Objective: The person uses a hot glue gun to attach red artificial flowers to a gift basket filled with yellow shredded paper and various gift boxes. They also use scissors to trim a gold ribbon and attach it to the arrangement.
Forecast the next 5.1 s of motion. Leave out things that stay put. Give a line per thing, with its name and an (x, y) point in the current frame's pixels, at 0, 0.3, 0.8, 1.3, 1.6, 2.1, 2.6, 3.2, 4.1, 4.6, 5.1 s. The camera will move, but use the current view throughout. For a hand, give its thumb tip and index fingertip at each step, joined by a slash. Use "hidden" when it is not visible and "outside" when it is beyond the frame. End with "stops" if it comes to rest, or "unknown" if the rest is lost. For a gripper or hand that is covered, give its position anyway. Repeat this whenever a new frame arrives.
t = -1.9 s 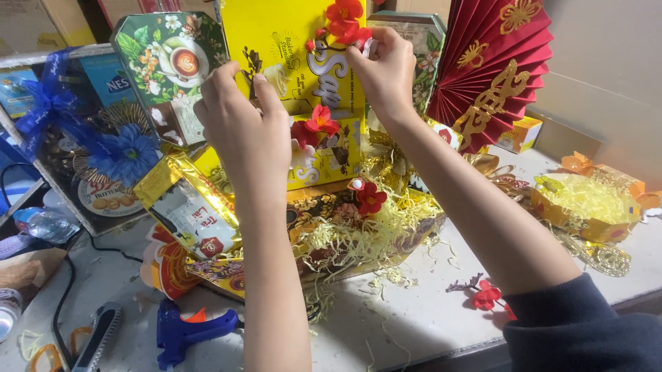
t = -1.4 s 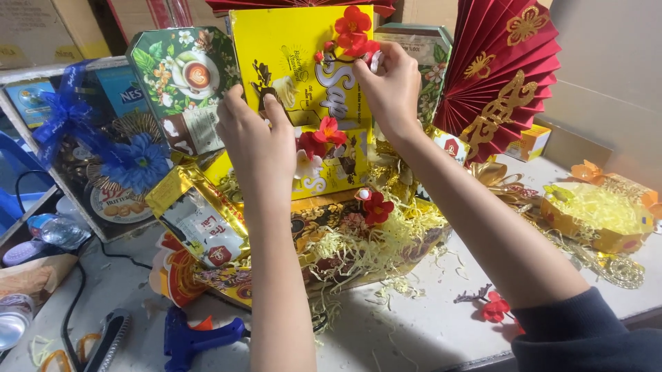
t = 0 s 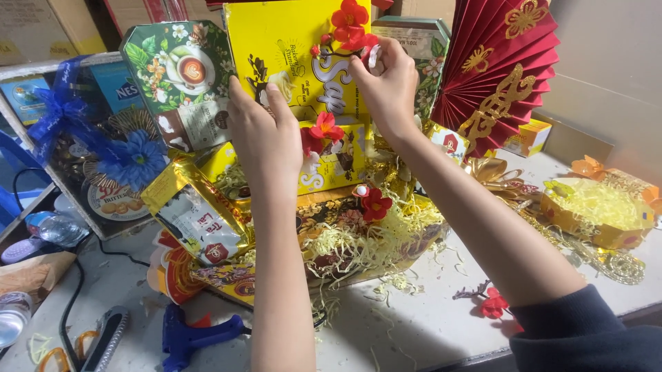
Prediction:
right hand: (353, 59)/(363, 44) (356, 57)/(365, 48) (356, 56)/(367, 48) (356, 56)/(366, 51) (355, 56)/(366, 52) (356, 56)/(370, 50) stops

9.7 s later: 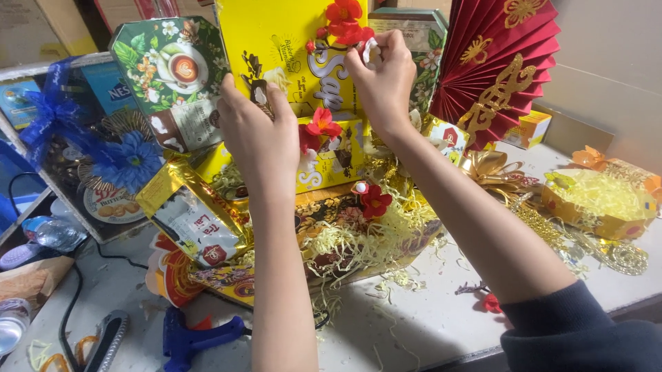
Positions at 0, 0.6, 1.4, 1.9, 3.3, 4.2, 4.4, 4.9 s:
red and white blossom sprig: (344, 24) (347, 23) (349, 60) stops
red blossom sprig with dark stem: (488, 299) (488, 299) (488, 299) (488, 299) (481, 257) (489, 272) stops
gold ribbon bow: (489, 172) (489, 172) (489, 172) (489, 172) (489, 172) (489, 168) (520, 149) outside
yellow hexagonal box of shredded paper: (598, 204) (598, 204) (598, 204) (598, 204) (612, 201) (660, 208) stops
gold glitter leaf ornament: (538, 222) (538, 222) (538, 222) (538, 222) (538, 222) (538, 222) (561, 223) (587, 227)
left hand: (269, 85)/(228, 74) (266, 85)/(225, 75) outside (514, 278)/(526, 253) (471, 285)/(466, 282) (469, 287)/(472, 285) (469, 289)/(470, 288) (475, 290)/(475, 290)
right hand: (353, 50)/(369, 51) (353, 53)/(371, 34) (447, 285)/(444, 286) (656, 237)/(603, 245) (631, 223)/(627, 213) (491, 199)/(490, 190) (534, 163)/(521, 156) outside

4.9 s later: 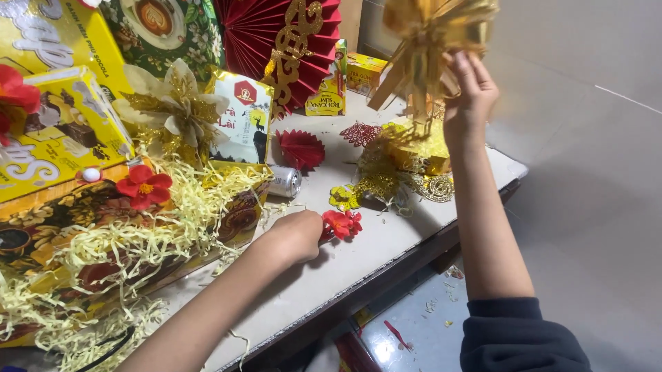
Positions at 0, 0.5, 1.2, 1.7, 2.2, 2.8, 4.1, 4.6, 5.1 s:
red blossom sprig with dark stem: (339, 225) (316, 210) (332, 159) (337, 154) (330, 146) (330, 138) hidden hidden outside
gold ribbon bow: (434, 31) (313, 174) (307, 220) stops
left hand: (308, 250)/(308, 250) (286, 253)/(282, 238) (325, 193)/(328, 181) (330, 177)/(338, 172) (336, 177)/(344, 169) (336, 173)/(350, 144) unknown
right hand: (453, 57)/(453, 49) (350, 197)/(355, 211) (355, 175)/(353, 155) (365, 158)/(362, 156) (348, 164)/(346, 168) (354, 151)/(360, 154) outside outside outside

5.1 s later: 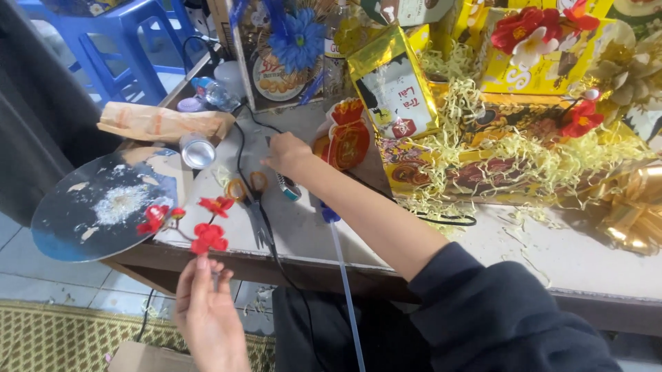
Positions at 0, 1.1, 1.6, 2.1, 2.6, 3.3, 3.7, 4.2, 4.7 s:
red blossom sprig with dark stem: (194, 227) (392, 49) outside outside outside outside outside outside outside
orange-handled scissors: (252, 204) (527, 165) outside outside outside outside outside outside outside
utility knife: (286, 182) hidden (456, 175) hidden hidden hidden hidden hidden hidden
left hand: (199, 267)/(204, 260) (385, 126)/(368, 93) outside outside outside outside outside outside outside
right hand: (261, 162)/(276, 155) (518, 196)/(490, 195) outside outside outside outside outside outside outside

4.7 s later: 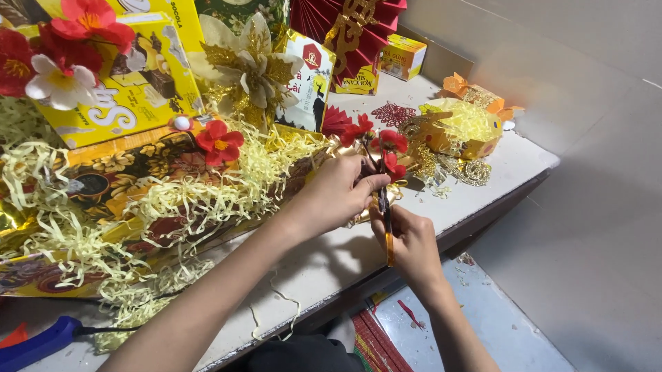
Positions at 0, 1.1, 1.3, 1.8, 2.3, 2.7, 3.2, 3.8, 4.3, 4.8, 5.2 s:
red blossom sprig with dark stem: (374, 145) (377, 167) (379, 168) (354, 158) (352, 189) (353, 189) (354, 190) (354, 190) (354, 190) hidden hidden
orange-handled scissors: (386, 212) (398, 218) (405, 219) (431, 218) (442, 208) (415, 209) (441, 184) (423, 188) hidden hidden hidden
single red blossom: hidden (400, 188) (413, 189) (427, 187) (429, 167) (392, 184) (370, 129) (390, 146) (407, 182) (406, 174) (417, 195)
left hand: (385, 178)/(377, 186) (385, 191)/(383, 200) (386, 196)/(384, 200) (359, 190)/(355, 191) (356, 216)/(336, 229) (392, 201)/(389, 172) (376, 127)/(376, 125) (389, 146)/(393, 140) (414, 174)/(419, 177) (414, 186)/(413, 185) (419, 192)/(416, 211)
right hand: (372, 217)/(378, 235) (380, 223)/(387, 263) (393, 222)/(397, 262) (422, 225)/(430, 259) (423, 216)/(448, 230) (421, 230)/(440, 207) (449, 209)/(467, 195) (440, 166)/(440, 160) (424, 178)/(417, 191) (419, 176)/(415, 192) (453, 176)/(457, 204)

